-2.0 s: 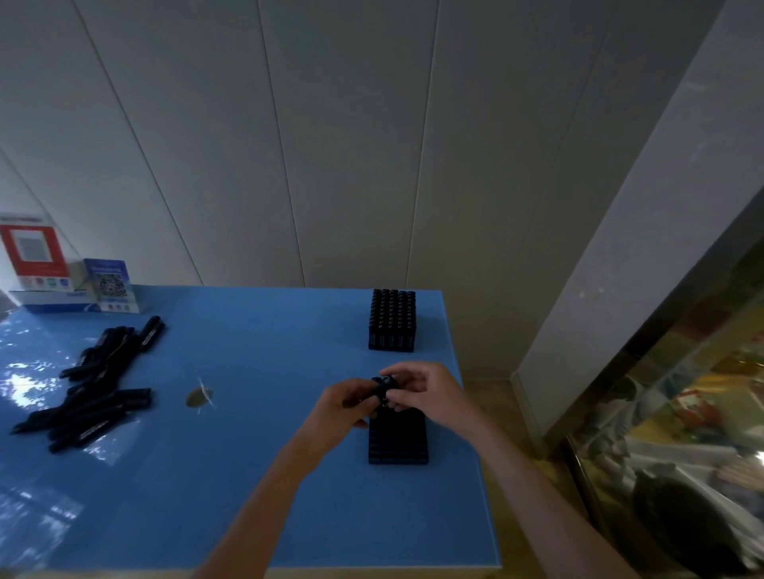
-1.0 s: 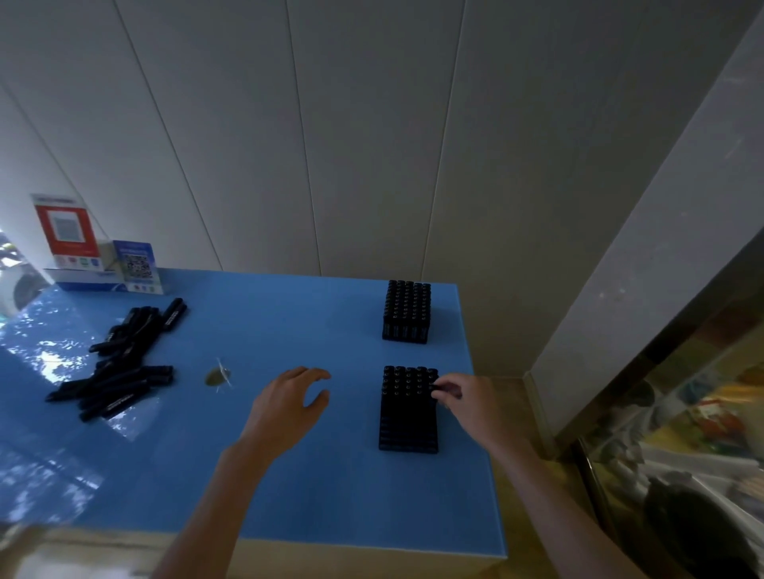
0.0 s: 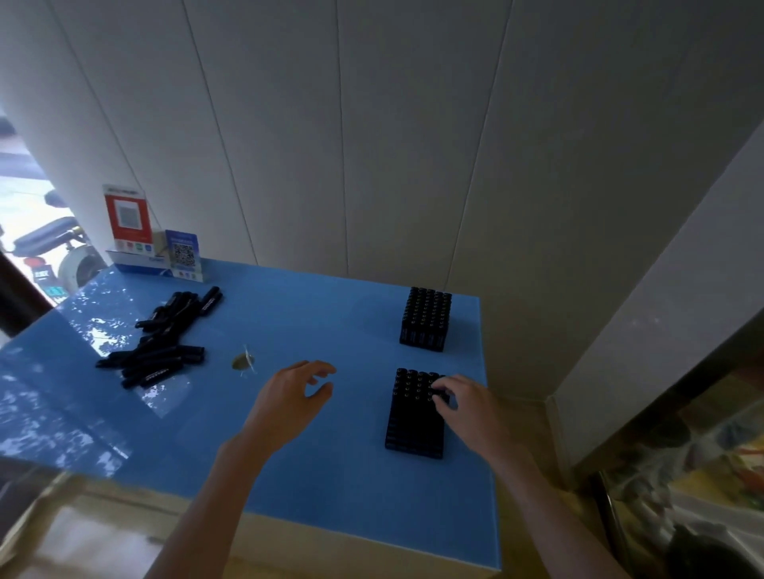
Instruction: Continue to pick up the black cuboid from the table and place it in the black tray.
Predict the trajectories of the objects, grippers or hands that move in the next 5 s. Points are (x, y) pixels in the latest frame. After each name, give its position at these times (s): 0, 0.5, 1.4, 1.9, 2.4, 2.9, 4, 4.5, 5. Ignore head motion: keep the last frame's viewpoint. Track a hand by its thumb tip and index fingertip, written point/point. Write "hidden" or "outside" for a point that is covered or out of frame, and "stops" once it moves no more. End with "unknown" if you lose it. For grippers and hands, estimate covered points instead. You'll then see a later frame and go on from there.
black cuboid lighter: hidden hidden hidden hidden (122, 360) (124, 347) (127, 339) (134, 337) (102, 328)
left hand: (328, 384)/(335, 372) (226, 410)/(232, 390) (9, 421)/(24, 403) (42, 349)/(54, 338) (115, 370)/(134, 347) (122, 349)/(116, 344) (126, 345)/(119, 344) (139, 342)/(136, 335) (113, 333)/(98, 333)
right hand: (434, 396)/(431, 386) (307, 382)/(307, 373) (155, 398)/(161, 389) (170, 341)/(173, 334) (189, 340)/(193, 336) (201, 342)/(200, 338) (210, 343)/(210, 339) (204, 348)/(204, 343) (156, 361)/(162, 342)

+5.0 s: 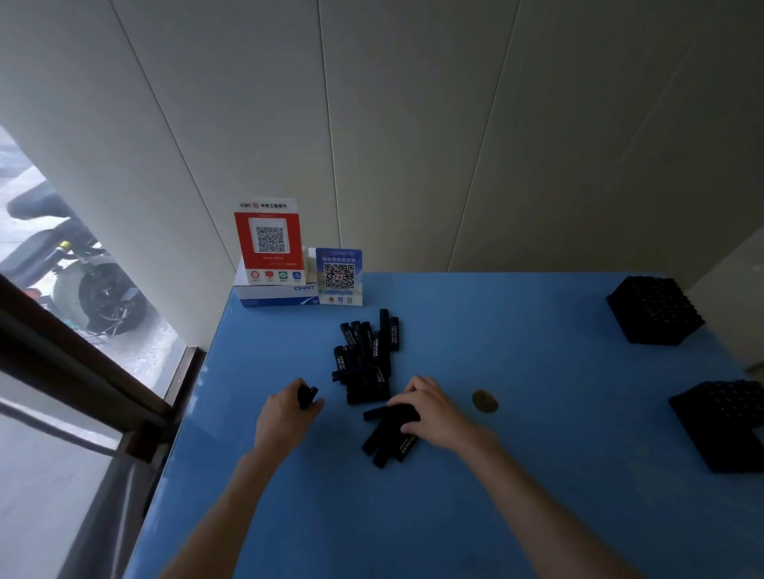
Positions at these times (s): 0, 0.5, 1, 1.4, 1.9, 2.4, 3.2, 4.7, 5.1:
black cuboid lighter: hidden (394, 407) (427, 378) (527, 413) outside outside outside outside outside
black cuboid lighter with white text: hidden hidden (420, 368) (518, 401) (760, 527) outside outside (705, 402) (697, 403)
black cuboid lighter: (306, 396) (291, 401) (301, 383) (372, 380) (527, 437) (690, 500) (738, 446) (672, 422) (665, 424)
left hand: (320, 399)/(304, 404) (301, 406)/(290, 409) (322, 387)/(312, 398) (386, 391)/(384, 389) (554, 448)/(544, 452) (719, 515)/(724, 516) outside/(761, 446) (695, 408)/(684, 407) (685, 409)/(676, 408)
right hand: (399, 426)/(387, 398) (388, 412)/(399, 409) (408, 377)/(416, 380) (506, 408)/(508, 416) (750, 538)/(751, 558) outside outside outside outside

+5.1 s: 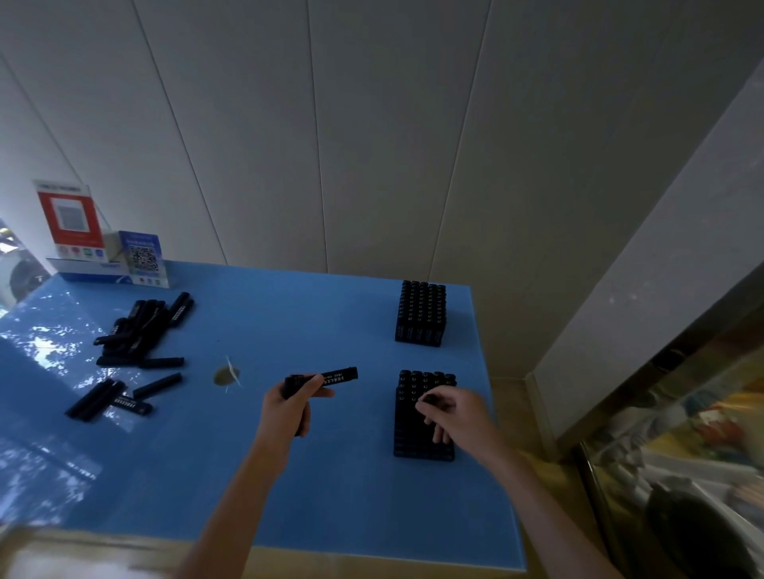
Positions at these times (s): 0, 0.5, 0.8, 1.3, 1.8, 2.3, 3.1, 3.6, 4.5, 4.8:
black cuboid lighter: (430, 401) (409, 408) (414, 406) (414, 406) hidden hidden hidden hidden hidden hidden
black cuboid lighter with white text: (338, 376) (325, 376) (326, 377) (343, 378) (403, 377) (433, 403) (422, 408) hidden hidden hidden
black cuboid lighter: hidden hidden hidden hidden hidden hidden (353, 381) (398, 390) (440, 401) (436, 404)
black cuboid lighter: hidden hidden hidden hidden hidden hidden (340, 381) (382, 384) (347, 376) (348, 382)
black cuboid lighter: (294, 389) (284, 394) (284, 393) (301, 391) (360, 391) (332, 391) (333, 394) (372, 395) (336, 389) (336, 393)
left hand: (316, 378)/(321, 379) (304, 384)/(310, 390) (306, 383)/(311, 386) (324, 379)/(327, 384) (382, 380)/(385, 388) (349, 375)/(351, 388) (357, 386)/(356, 387) (401, 400)/(390, 398) (354, 381)/(360, 381) (353, 391)/(352, 396)
right hand: (420, 406)/(421, 407) (412, 411)/(414, 406) (412, 409)/(412, 402) (412, 407)/(409, 403) (418, 377)/(415, 370) (438, 398)/(439, 391) (420, 412)/(415, 401) (408, 377)/(411, 393) (439, 405)/(436, 396) (433, 410)/(432, 401)

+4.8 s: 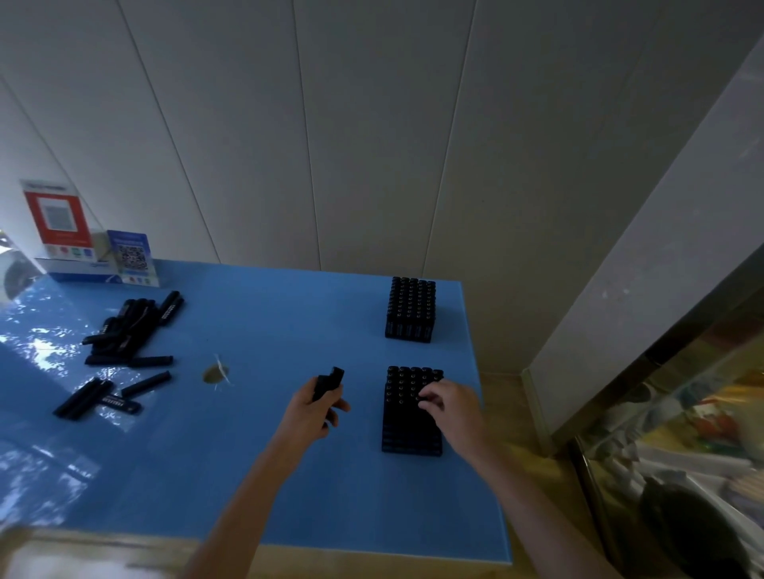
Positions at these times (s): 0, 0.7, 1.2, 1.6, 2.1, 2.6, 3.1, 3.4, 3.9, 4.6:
black cuboid lighter: (334, 378) (349, 383) (388, 386) (414, 392) (423, 407) (432, 403) (434, 404) (433, 396) hidden hidden
black cuboid lighter: (322, 389) (333, 393) (361, 393) (371, 397) (343, 388) (342, 384) (351, 391) (367, 388) (392, 391) (427, 400)
left hand: (339, 388)/(338, 393) (349, 394)/(350, 394) (382, 397)/(377, 399) (389, 395)/(386, 414) (356, 389)/(358, 397) (346, 389)/(358, 388) (360, 397)/(356, 392) (373, 396)/(369, 393) (398, 403)/(395, 399) (360, 384)/(364, 374)
right hand: (419, 405)/(419, 397) (416, 407)/(415, 407) (410, 393)/(403, 373) (411, 396)/(413, 387) (427, 395)/(428, 388) (427, 409)/(427, 398) (428, 409)/(431, 402) (428, 393)/(431, 396) (389, 387)/(395, 372) (435, 396)/(429, 381)

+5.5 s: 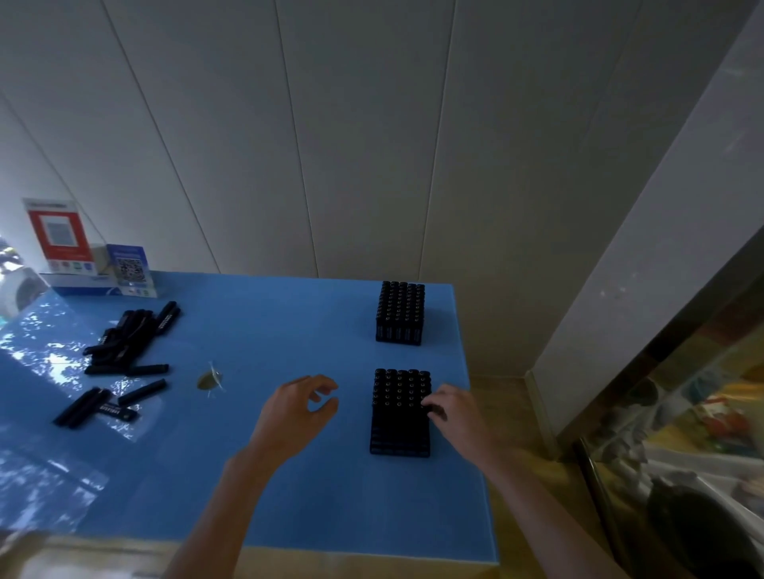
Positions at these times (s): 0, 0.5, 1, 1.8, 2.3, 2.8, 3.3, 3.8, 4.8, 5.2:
bunch of black cuboid lighters: (82, 407) (82, 407) (82, 407) (82, 407) (82, 407) (82, 407) (88, 393) (101, 407) outside (51, 370)
black cuboid lighter: (143, 392) (143, 392) (143, 392) (143, 392) (143, 392) (143, 392) (143, 392) (143, 392) (160, 367) (169, 383)
black cuboid lighter with white text: (148, 370) (148, 370) (148, 370) (148, 370) (148, 370) (148, 370) (148, 370) (148, 370) (160, 362) (170, 376)
left hand: (334, 400)/(337, 389) (340, 406)/(346, 393) (203, 444)/(206, 423) outside outside (48, 410)/(51, 393) (76, 402)/(82, 395) (99, 413)/(100, 404) (9, 367)/(17, 367) (63, 372)/(68, 370)
right hand: (428, 413)/(420, 401) (399, 395)/(397, 388) (295, 406)/(296, 395) (89, 462)/(111, 433) (96, 394)/(114, 379) (117, 386)/(133, 376) (144, 394)/(161, 385) (154, 384)/(156, 391) (150, 371)/(150, 376) (143, 381)/(146, 376)

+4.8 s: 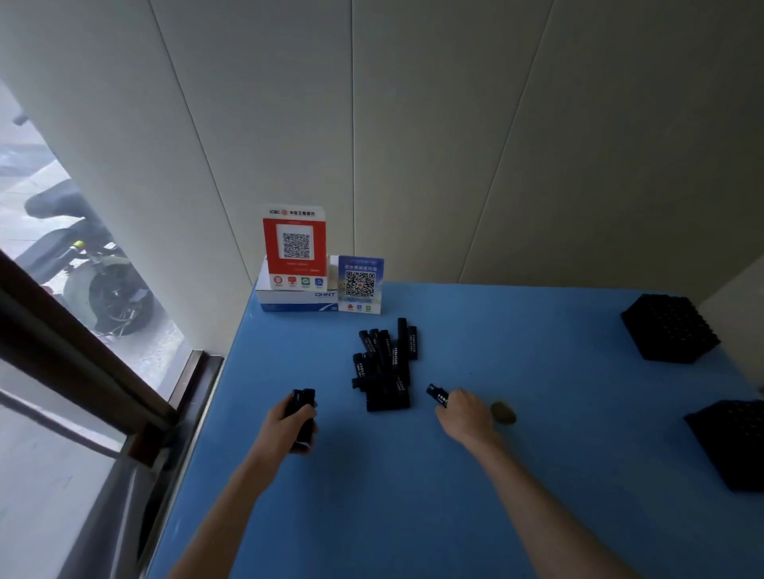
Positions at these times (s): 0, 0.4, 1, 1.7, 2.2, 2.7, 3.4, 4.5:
bunch of black cuboid lighters: (302, 415) (367, 414) (568, 494) outside outside outside (714, 464) (719, 456)
black cuboid lighter: (441, 398) (508, 425) outside outside outside outside outside (743, 449)
black cuboid lighter with white text: (434, 392) (500, 415) outside outside outside outside (719, 470) (725, 461)
left hand: (313, 412)/(316, 410) (385, 417)/(385, 413) (600, 506)/(584, 509) outside outside outside (736, 467)/(735, 484) (744, 457)/(739, 467)
right hand: (444, 406)/(454, 413) (490, 425)/(491, 419) outside outside outside outside outside outside/(754, 445)

